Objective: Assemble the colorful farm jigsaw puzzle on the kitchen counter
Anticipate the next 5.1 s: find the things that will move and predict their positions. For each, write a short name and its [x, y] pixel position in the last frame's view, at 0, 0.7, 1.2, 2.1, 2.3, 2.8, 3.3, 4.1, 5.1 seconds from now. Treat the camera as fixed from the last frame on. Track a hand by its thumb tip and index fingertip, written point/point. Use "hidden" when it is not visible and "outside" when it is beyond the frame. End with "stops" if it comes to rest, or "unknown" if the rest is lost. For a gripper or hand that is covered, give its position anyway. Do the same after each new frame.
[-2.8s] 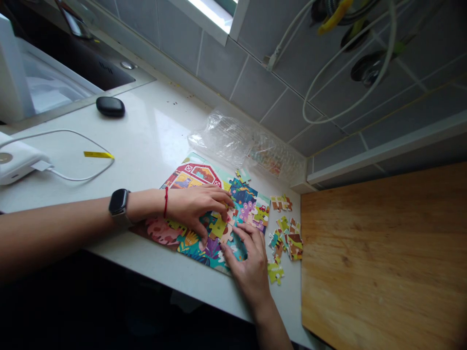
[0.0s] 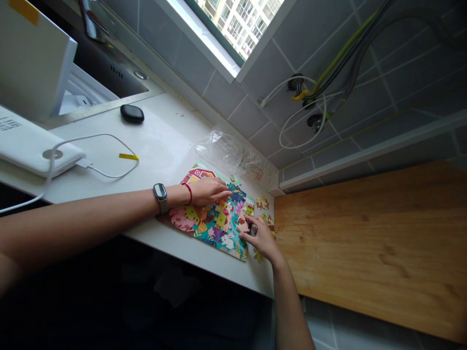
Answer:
cream puzzle piece with brown spot: [243, 226] [238, 227] [238, 226] [233, 226] stops
brown and lime-green puzzle piece: [271, 234] [271, 234] [271, 234] [271, 234] [271, 234] [271, 234] [270, 236] [271, 233] [254, 230]
right hand: [240, 234]/[242, 217] [235, 233]/[241, 225] [240, 226]/[238, 224] [229, 233]/[230, 224] [230, 233]/[230, 223] [236, 234]/[237, 223] [263, 237]/[267, 226] [268, 238]/[266, 224] [251, 224]/[249, 221]

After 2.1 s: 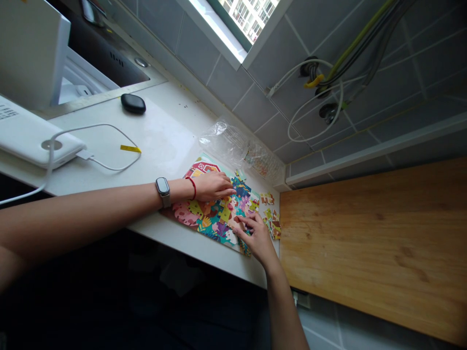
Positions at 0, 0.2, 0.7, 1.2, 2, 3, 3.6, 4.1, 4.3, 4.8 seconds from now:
brown and lime-green puzzle piece: [276, 230] [276, 230] [276, 230] [275, 232] [276, 229] [259, 226] [255, 232] [259, 233] [257, 231] [261, 233]
left hand: [237, 193]/[227, 196] [237, 193]/[227, 197] [236, 189]/[226, 194] [235, 188]/[225, 193] [234, 187]/[225, 192] [234, 188]/[225, 193] [235, 191]/[228, 195] [249, 230]/[252, 230] [245, 227]/[254, 226] [237, 235]/[248, 232]
right hand: [234, 228]/[234, 219] [234, 228]/[234, 218] [240, 229]/[241, 218] [268, 232]/[272, 222] [273, 234]/[271, 220] [256, 220]/[254, 217] [260, 221]/[257, 219] [260, 224]/[256, 223] [258, 224]/[254, 221] [262, 224]/[258, 222]

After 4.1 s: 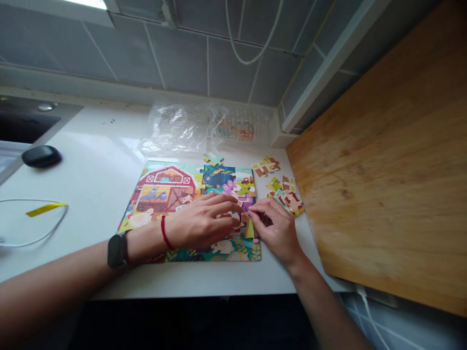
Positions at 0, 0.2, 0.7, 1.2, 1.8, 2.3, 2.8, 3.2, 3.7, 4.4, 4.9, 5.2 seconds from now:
brown and lime-green puzzle piece: [252, 227] [252, 222] [258, 225] [264, 230] [264, 229] stops
left hand: [234, 230]/[242, 226] [229, 226]/[243, 220] [227, 240]/[243, 227] [227, 241]/[244, 225] [232, 235]/[241, 224] [232, 236]/[240, 220] [230, 236]/[244, 208] [230, 237]/[241, 210] [230, 236]/[235, 223] stops
right hand: [254, 211]/[248, 212] [254, 210]/[246, 209] [257, 209]/[250, 209] [261, 208]/[255, 207] [253, 240]/[247, 206] [255, 235]/[252, 225] [257, 235]/[255, 226] [258, 235]/[262, 233] [258, 234]/[262, 232] [254, 235]/[251, 212] [253, 236]/[255, 218] [253, 236]/[254, 218]

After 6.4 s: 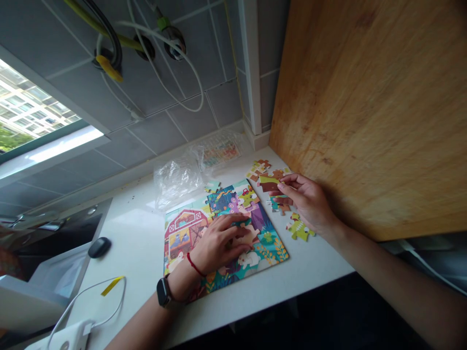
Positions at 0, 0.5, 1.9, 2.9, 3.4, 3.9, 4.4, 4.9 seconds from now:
brown and lime-green puzzle piece: [269, 184] [270, 184] [276, 236] [273, 218] stops
cow-spotted puzzle piece: [284, 175] [284, 175] [284, 175] [283, 187] [283, 192] [282, 193] [285, 195] [280, 199]
right hand: [277, 185]/[282, 183] [278, 185]/[283, 185] [259, 225]/[257, 226] [275, 189]/[269, 189] [274, 194]/[270, 179] [271, 194]/[270, 184] [269, 199]/[272, 191] [277, 186]/[278, 191]

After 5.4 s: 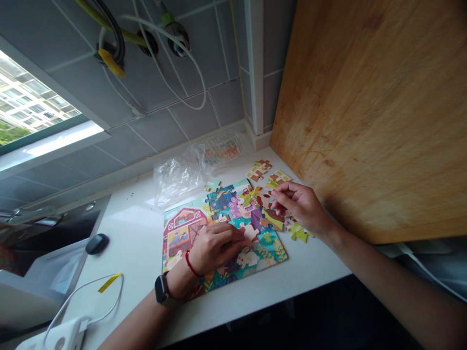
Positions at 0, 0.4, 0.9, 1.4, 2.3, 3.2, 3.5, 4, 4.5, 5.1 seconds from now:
cow-spotted puzzle piece: [271, 205] [252, 224] [252, 239] [252, 242] [252, 234] [257, 232] stops
left hand: [244, 245]/[248, 242] [240, 241]/[245, 229] [244, 244]/[251, 238] [244, 241]/[248, 238] [235, 235]/[246, 238] [217, 217]/[213, 244] [218, 224]/[225, 245] [228, 234]/[231, 248] [221, 226]/[233, 240] [223, 229]/[234, 242]
right hand: [271, 195]/[276, 200] [260, 227]/[267, 226] [256, 237]/[267, 240] [259, 248]/[249, 237] [256, 237]/[251, 233] [273, 193]/[285, 209] [272, 194]/[287, 209] [260, 184]/[261, 171] [257, 177]/[259, 162] [270, 184]/[271, 171]

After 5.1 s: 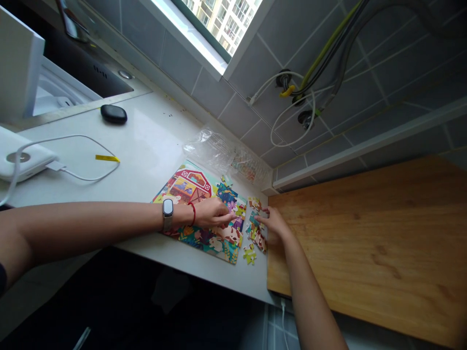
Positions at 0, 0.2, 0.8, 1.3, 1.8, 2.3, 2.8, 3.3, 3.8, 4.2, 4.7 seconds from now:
teal and brown puzzle piece: [252, 231] [252, 231] [254, 233] [254, 230] [253, 227] [253, 224] [231, 230] [204, 210] [198, 209] stops
left hand: [238, 219]/[224, 229] [236, 219]/[223, 230] [229, 186]/[228, 214] [208, 139]/[218, 173] [203, 159]/[208, 188] [207, 161]/[207, 188] [210, 167]/[206, 189] [211, 181]/[205, 194] [215, 187]/[202, 198] [216, 189]/[203, 199] [215, 195]/[204, 199]
right hand: [254, 217]/[260, 211] [250, 233]/[255, 221] [251, 231]/[251, 227] [252, 232]/[252, 225] [252, 232]/[249, 225] [252, 229]/[250, 221] [234, 232]/[236, 223] [200, 218]/[207, 206] [191, 229]/[192, 216] [192, 232]/[192, 215] [223, 233]/[225, 221]

